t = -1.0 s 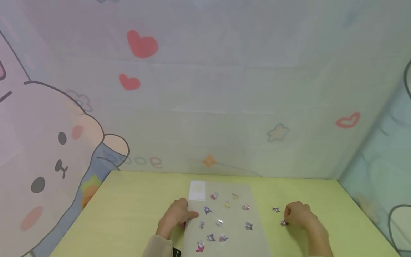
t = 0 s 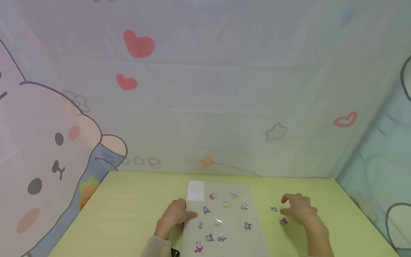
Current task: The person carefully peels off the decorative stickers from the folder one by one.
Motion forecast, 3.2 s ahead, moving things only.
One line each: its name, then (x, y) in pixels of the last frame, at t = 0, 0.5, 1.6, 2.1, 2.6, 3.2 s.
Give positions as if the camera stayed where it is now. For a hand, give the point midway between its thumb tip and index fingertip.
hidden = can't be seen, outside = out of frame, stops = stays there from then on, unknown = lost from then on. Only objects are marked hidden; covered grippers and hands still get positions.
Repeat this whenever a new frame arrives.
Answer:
pale blue-white cartoon sticker: (218, 223) (218, 223) (218, 223) (216, 222) (222, 216) (235, 205)
right hand: (280, 200) (253, 201) (222, 213) (223, 212) (229, 207) (239, 198)

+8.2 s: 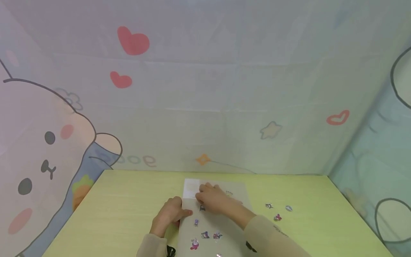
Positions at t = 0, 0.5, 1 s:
purple Kuromi sticker: hidden (222, 201) (259, 198)

